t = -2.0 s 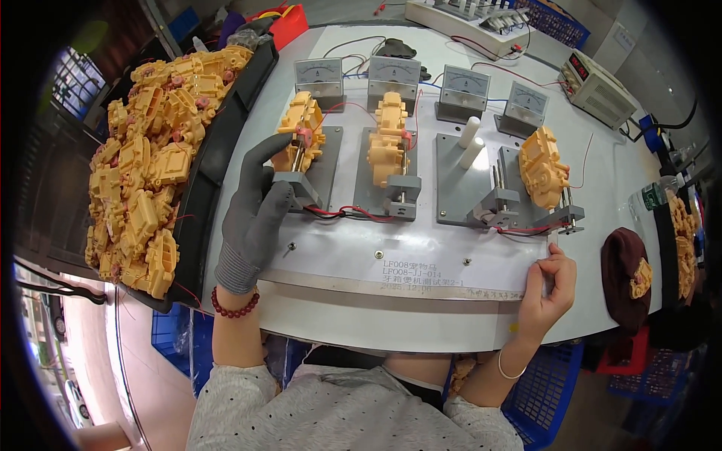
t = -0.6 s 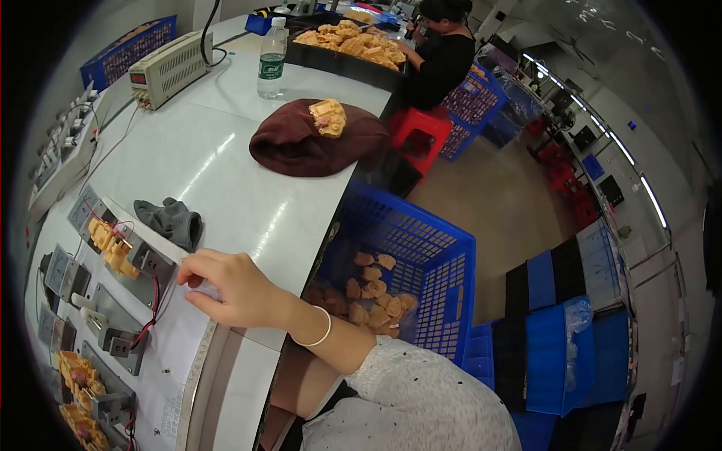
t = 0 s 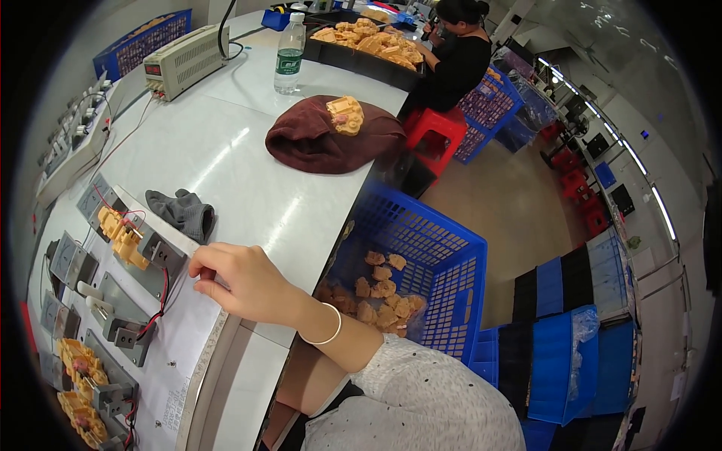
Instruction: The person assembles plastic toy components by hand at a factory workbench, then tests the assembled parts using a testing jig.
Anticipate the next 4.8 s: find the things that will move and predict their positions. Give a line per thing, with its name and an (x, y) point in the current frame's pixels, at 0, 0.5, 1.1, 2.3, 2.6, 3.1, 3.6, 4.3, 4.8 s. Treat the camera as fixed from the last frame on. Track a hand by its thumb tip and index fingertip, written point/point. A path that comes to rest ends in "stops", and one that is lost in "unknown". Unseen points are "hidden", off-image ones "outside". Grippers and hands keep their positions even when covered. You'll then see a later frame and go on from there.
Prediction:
yellow plastic toy gearbox: hidden hidden hidden (479, 62) (479, 62) (440, 71) (197, 403) (183, 440) (141, 294)
left hand: outside (146, 418)/(146, 423) (156, 429)/(155, 434) outside outside outside (222, 439)/(152, 430) outside/(126, 446) (122, 359)/(103, 286)
right hand: (200, 286)/(201, 275) (203, 288)/(201, 276) (203, 291)/(204, 290) (311, 203)/(316, 182) (428, 111)/(462, 104) (457, 90)/(468, 82) (230, 426)/(174, 369) (140, 216)/(146, 179) (171, 279)/(161, 243)

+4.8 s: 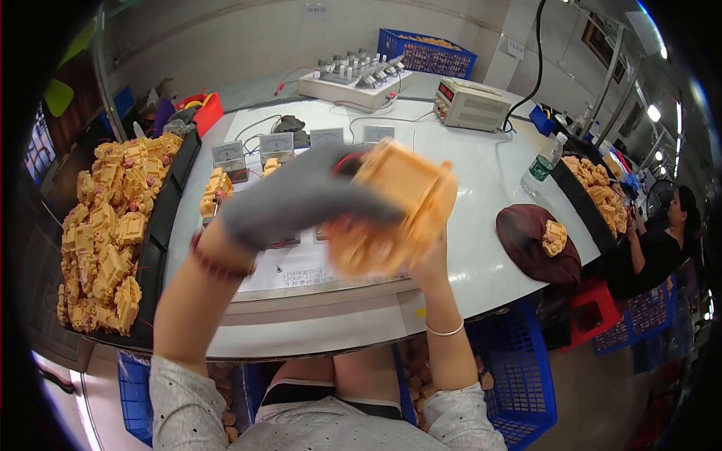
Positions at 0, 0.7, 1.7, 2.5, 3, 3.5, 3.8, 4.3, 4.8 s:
yellow plastic toy gearbox: hidden hidden hidden hidden hidden hidden (461, 216) (444, 238) (444, 238)
yellow plastic toy gearbox: (391, 211) (399, 180) (395, 180) (380, 167) (389, 152) (486, 185) (413, 143) (380, 165) (379, 186)
left hand: (381, 217)/(386, 183) (401, 165)/(391, 176) (379, 174)/(381, 171) (342, 175)/(372, 153) (382, 147)/(384, 138) (455, 155)/(465, 159) (411, 120)/(404, 131) (389, 139)/(380, 148) (397, 154)/(377, 148)
right hand: (389, 226)/(406, 204) (388, 237)/(398, 215) (418, 132)/(408, 116) (383, 208)/(407, 189) (379, 222)/(384, 201) (490, 190)/(462, 166) (473, 208)/(466, 196) (390, 220)/(401, 194) (397, 230)/(408, 210)

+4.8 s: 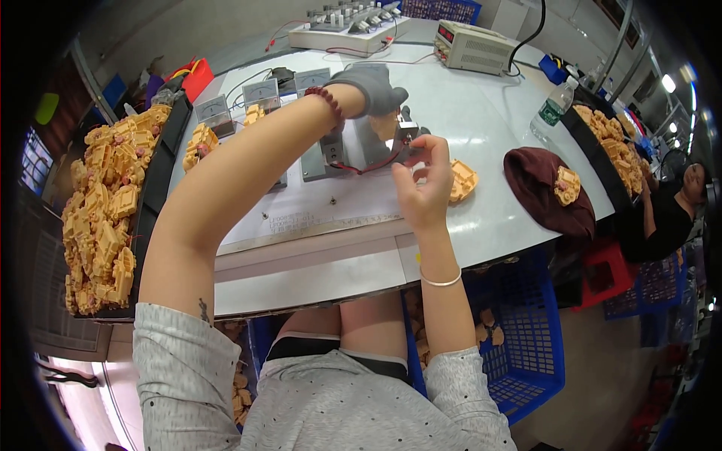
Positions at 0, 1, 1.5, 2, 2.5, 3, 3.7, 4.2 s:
left hand: (402, 90)/(382, 85) (197, 249)/(199, 246) (198, 230)/(200, 232) (195, 227)/(195, 229) (197, 229)/(197, 232) (199, 228)/(197, 230) stops
right hand: (404, 167)/(415, 146) (415, 192)/(418, 179) (406, 192)/(408, 179) (406, 191)/(409, 188) (408, 191)/(413, 186) (409, 193)/(412, 186) (406, 185)/(414, 182) (406, 193)/(408, 190)

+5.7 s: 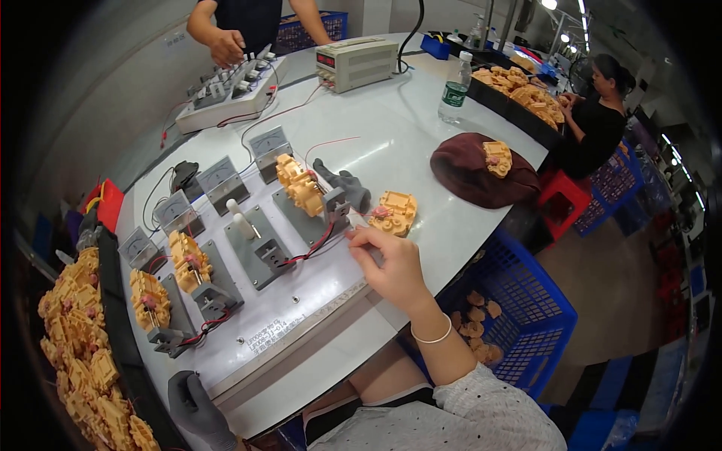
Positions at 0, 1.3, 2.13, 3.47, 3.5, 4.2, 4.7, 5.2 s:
yellow plastic toy gearbox: (393, 214) (393, 214) (393, 214) (393, 214) (393, 214) (425, 203) (328, 374) (317, 390)
yellow plastic toy gearbox: (300, 185) (282, 60) (452, 326) (286, 73) (286, 73) hidden hidden hidden
left hand: (189, 377)/(191, 378) (274, 47)/(278, 43) (376, 378)/(373, 356) (353, 386)/(351, 378) (353, 386)/(351, 378) (356, 386)/(353, 378) (348, 391)/(316, 352) (303, 402)/(301, 365)
right hand: (358, 248)/(358, 244) (340, 244)/(364, 196) (455, 314)/(453, 316) (379, 173)/(383, 149) (386, 196)/(387, 167) (420, 233)/(434, 171) (359, 396)/(314, 378) (389, 283)/(383, 250)

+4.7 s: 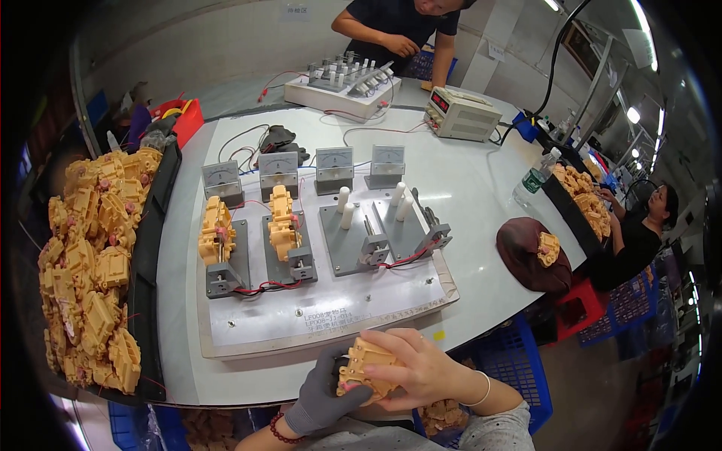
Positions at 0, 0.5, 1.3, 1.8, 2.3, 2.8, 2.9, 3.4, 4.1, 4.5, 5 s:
yellow plastic toy gearbox: (368, 370) (340, 383) (340, 383) (344, 385) stops
left hand: (369, 392)/(350, 348) (318, 389)/(328, 355) (318, 387)/(333, 357) (325, 388)/(334, 359) (328, 392)/(336, 360) stops
right hand: (380, 399)/(361, 368) (448, 313)/(456, 285) (461, 273)/(466, 251) (460, 267)/(464, 244) (455, 269)/(459, 246) stops

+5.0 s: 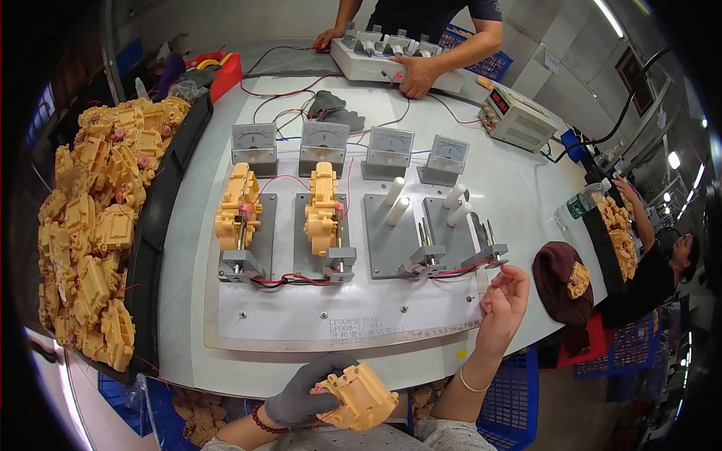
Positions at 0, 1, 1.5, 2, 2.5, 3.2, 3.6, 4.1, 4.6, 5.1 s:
yellow plastic toy gearbox: (359, 398) (357, 399) (355, 398) (354, 398) (347, 398) (353, 392) (384, 407) (354, 389) (355, 383) (456, 188)
left hand: (340, 404)/(352, 367) (337, 405)/(351, 368) (331, 404)/(347, 365) (329, 402)/(345, 363) (320, 403)/(339, 366) (327, 397)/(344, 360) (375, 427)/(374, 385) (336, 398)/(335, 351) (331, 406)/(305, 312) (454, 189)/(454, 172)
right hand: (496, 289)/(506, 265) (495, 290)/(505, 265) (492, 292)/(503, 265) (492, 292)/(504, 264) (488, 291)/(500, 267) (484, 285)/(503, 261) (377, 433)/(402, 364) (441, 385)/(449, 348) (479, 294)/(506, 262) (473, 273)/(487, 261)

